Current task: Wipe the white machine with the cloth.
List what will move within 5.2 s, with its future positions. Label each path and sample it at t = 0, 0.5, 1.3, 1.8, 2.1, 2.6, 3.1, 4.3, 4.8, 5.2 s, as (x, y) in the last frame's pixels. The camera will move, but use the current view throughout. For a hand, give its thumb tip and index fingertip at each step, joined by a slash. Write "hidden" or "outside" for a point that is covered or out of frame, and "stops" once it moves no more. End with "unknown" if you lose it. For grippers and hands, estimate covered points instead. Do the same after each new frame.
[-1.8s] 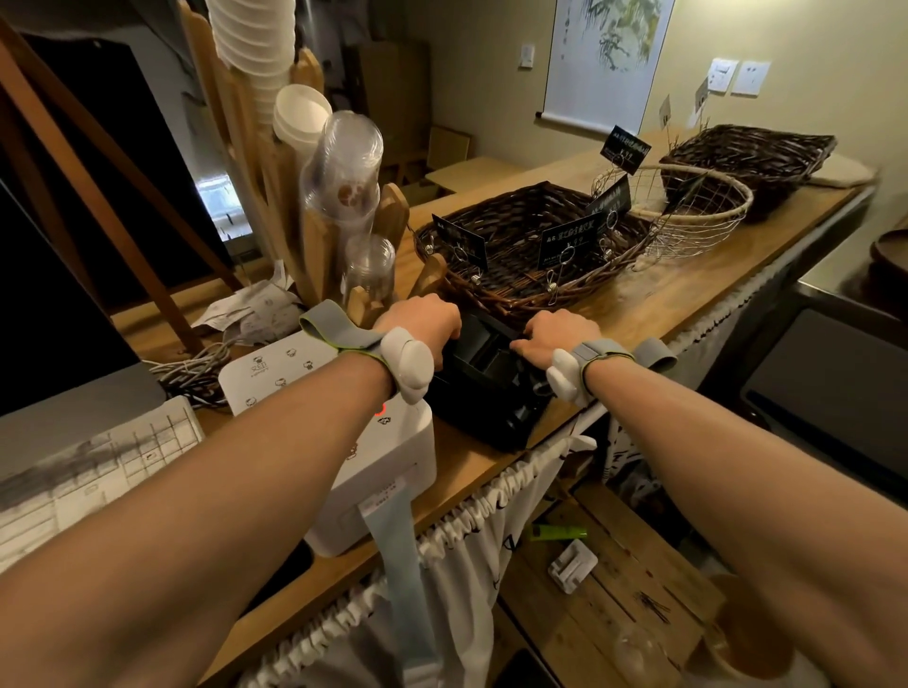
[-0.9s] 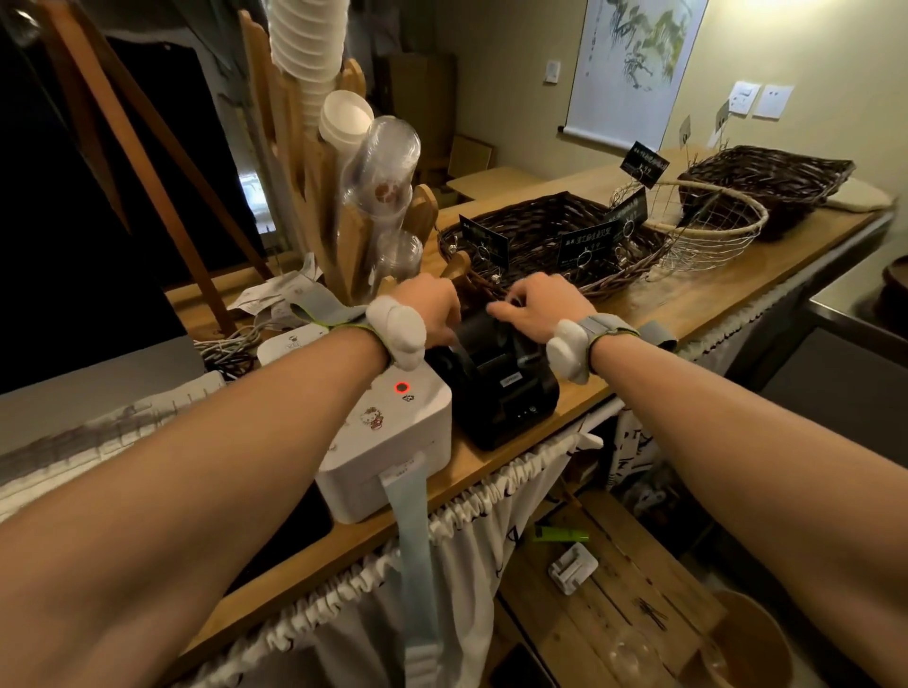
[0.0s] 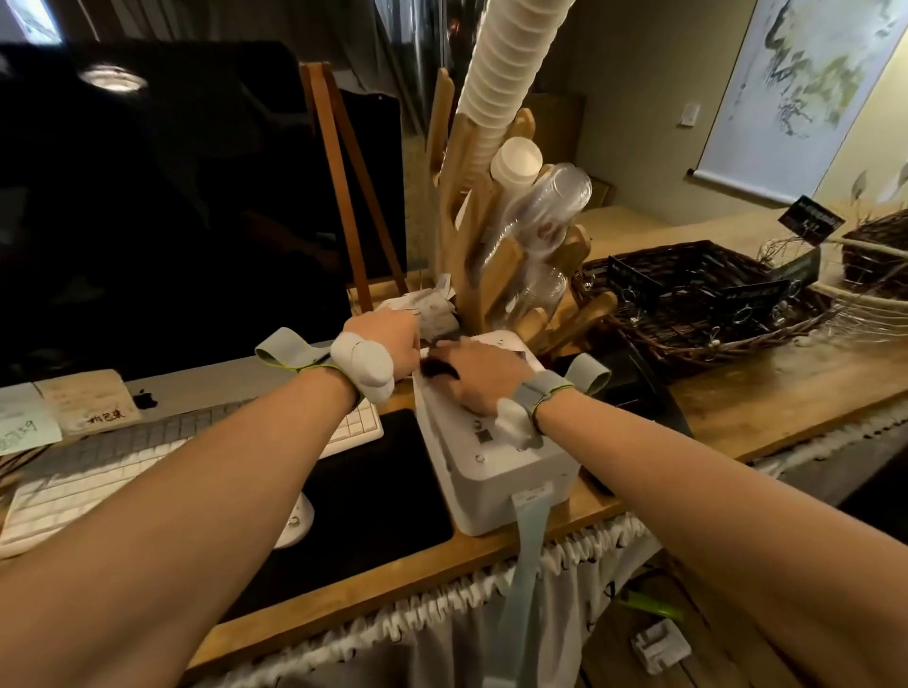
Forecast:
dark gray cloth: (437, 367) (422, 361) (448, 346) (470, 344) (456, 356) (439, 361) (454, 369) (455, 379) (442, 380) (453, 402)
left hand: (411, 348)/(412, 359) (388, 331)/(386, 337) (394, 337)/(392, 345) (408, 335)/(404, 344) (413, 335)/(407, 344) (406, 326)/(399, 334) (418, 344)/(415, 353) (427, 346)/(422, 352) (412, 353)/(413, 366) (422, 356)/(425, 365)
right hand: (442, 370)/(441, 357) (431, 364)/(419, 350) (451, 352)/(444, 343) (472, 350)/(468, 345) (458, 369)/(451, 355) (436, 378)/(425, 366) (462, 387)/(445, 369) (462, 401)/(439, 388) (451, 403)/(437, 389) (468, 430)/(447, 411)

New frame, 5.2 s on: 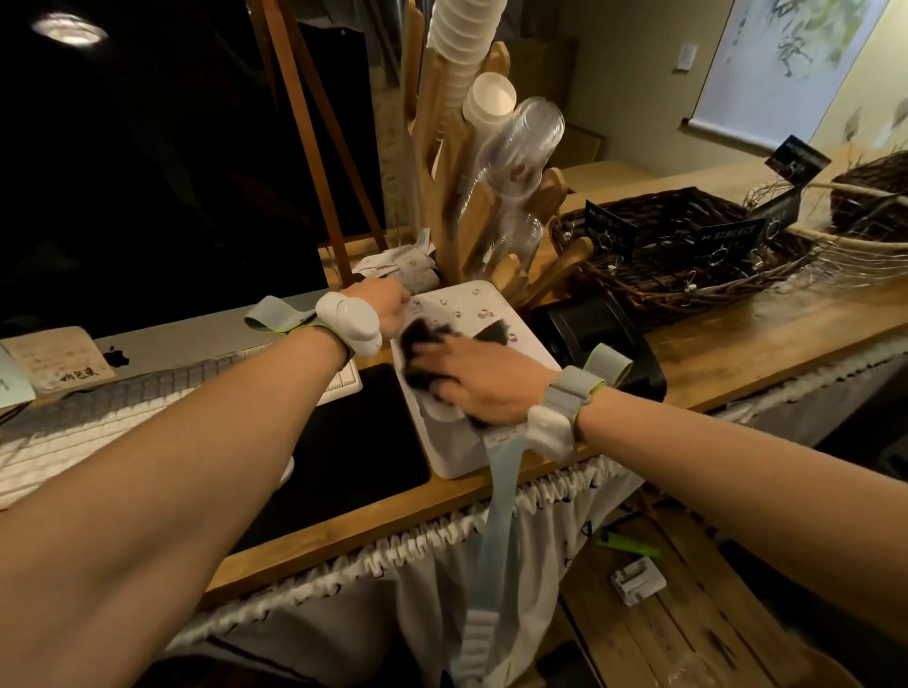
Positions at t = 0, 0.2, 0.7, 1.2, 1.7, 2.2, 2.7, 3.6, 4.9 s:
dark gray cloth: (424, 349) (451, 338) (452, 345) (458, 359) (476, 349) (422, 327) (420, 300) (382, 266) (387, 322)
left hand: (395, 306)/(400, 317) (392, 307)/(393, 320) (391, 309)/(395, 322) (388, 317)/(390, 328) (389, 318)/(388, 335) (386, 308)/(398, 315) (368, 287)/(387, 279) (385, 222)/(398, 246) (379, 307)/(399, 308)
right hand: (439, 376)/(419, 358) (453, 367)/(434, 347) (455, 378)/(437, 360) (460, 392)/(440, 370) (469, 376)/(455, 356) (410, 352)/(401, 336) (411, 316)/(410, 308) (388, 207)/(396, 243) (408, 312)/(405, 293)

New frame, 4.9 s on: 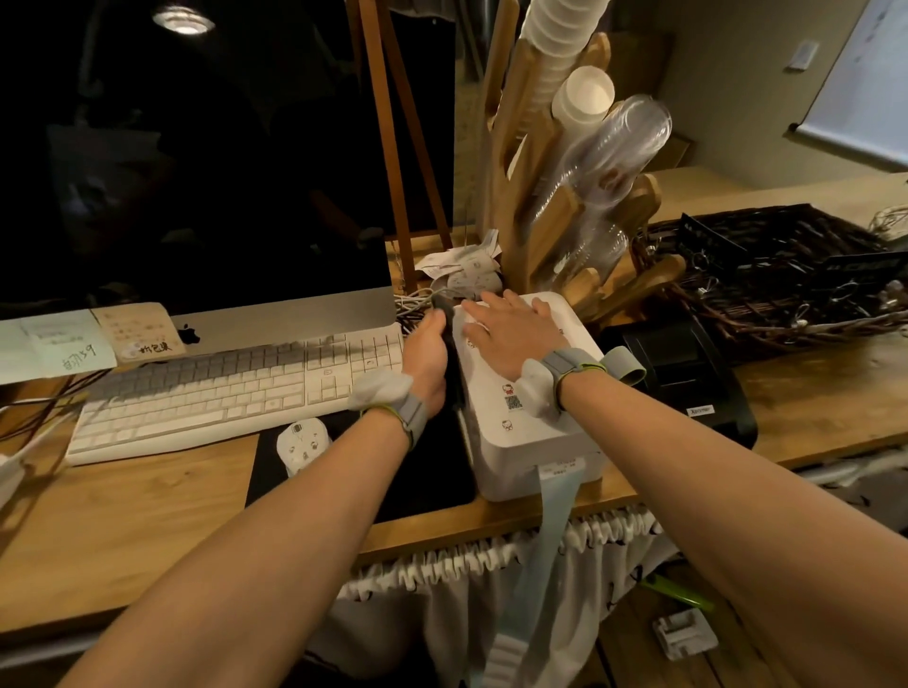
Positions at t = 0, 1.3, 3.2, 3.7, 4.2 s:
dark gray cloth: (447, 329) (446, 389) (483, 398) (453, 359) hidden
left hand: (440, 313)/(460, 315) (452, 386)/(465, 378) (461, 399)/(455, 374) (444, 355)/(453, 346) unknown

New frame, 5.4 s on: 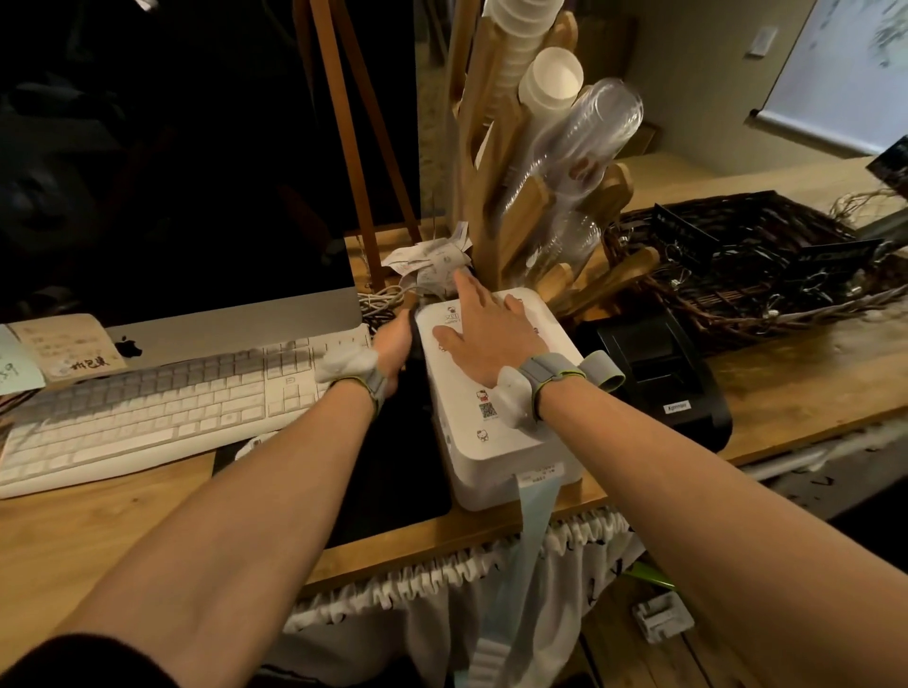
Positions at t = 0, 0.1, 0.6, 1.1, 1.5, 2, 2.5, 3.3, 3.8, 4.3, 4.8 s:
dark gray cloth: (413, 329) (415, 322) (413, 335) (450, 266) (462, 350) (445, 343) (427, 340) (412, 358) (455, 356) (469, 402) (501, 411)
left hand: (415, 300)/(426, 321) (419, 293)/(438, 310) (420, 310)/(438, 318) (442, 224)/(431, 198) (428, 283)/(426, 291) (411, 297)/(434, 294) (400, 283)/(415, 291) (396, 289)/(412, 314) (414, 286)/(419, 320) (448, 302)/(451, 316) (456, 314)/(457, 321)
right hand: (438, 323)/(455, 268) (439, 322)/(455, 266) (437, 320)/(450, 271) (462, 266)/(464, 224) (478, 339)/(464, 305) (435, 370)/(420, 332) (411, 381)/(410, 348) (407, 365)/(395, 348) (467, 369)/(461, 345) (474, 421)/(464, 383) (503, 429)/(490, 389)

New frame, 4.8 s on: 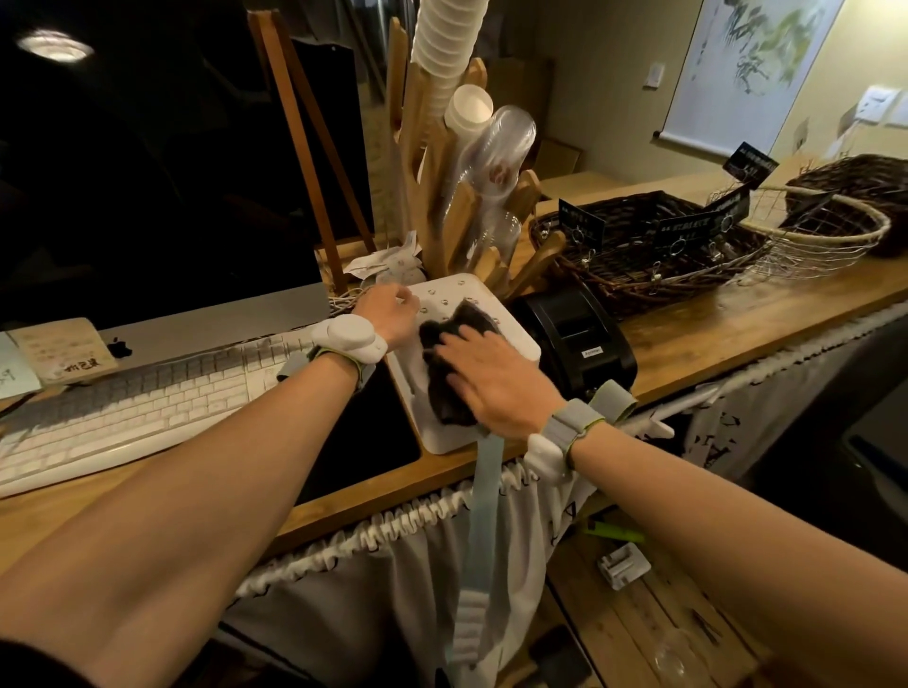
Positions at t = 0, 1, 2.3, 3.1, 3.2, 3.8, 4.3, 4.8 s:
dark gray cloth: (451, 357) (526, 347) (534, 361) (496, 325) (490, 320) (417, 280) (396, 299) (324, 270)
left hand: (410, 291)/(411, 300) (389, 291)/(386, 290) (385, 294)/(380, 285) (385, 296)/(385, 287) (386, 297)/(385, 287) (364, 273)/(388, 294) (356, 258)/(393, 288) (282, 224)/(327, 248)
right hand: (453, 369)/(441, 344) (519, 331)/(505, 346) (524, 338)/(515, 356) (493, 299)/(492, 309) (492, 301)/(489, 310) (411, 305)/(401, 292) (402, 316)/(382, 304) (299, 219)/(290, 233)

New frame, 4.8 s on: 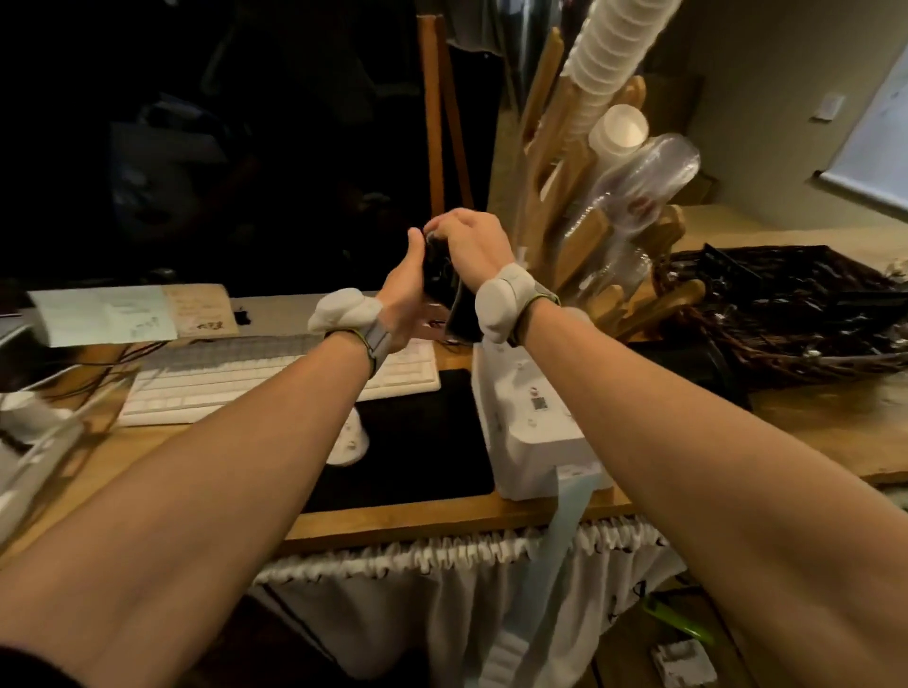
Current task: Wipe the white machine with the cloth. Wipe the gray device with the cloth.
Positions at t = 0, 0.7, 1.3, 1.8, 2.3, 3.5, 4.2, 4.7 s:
dark gray cloth: (445, 284) (63, 336) outside outside outside outside outside outside
left hand: (417, 232)/(452, 261) (44, 303)/(75, 303) outside outside outside outside outside outside
right hand: (435, 232)/(423, 243) (36, 313)/(63, 288) outside outside outside outside outside outside

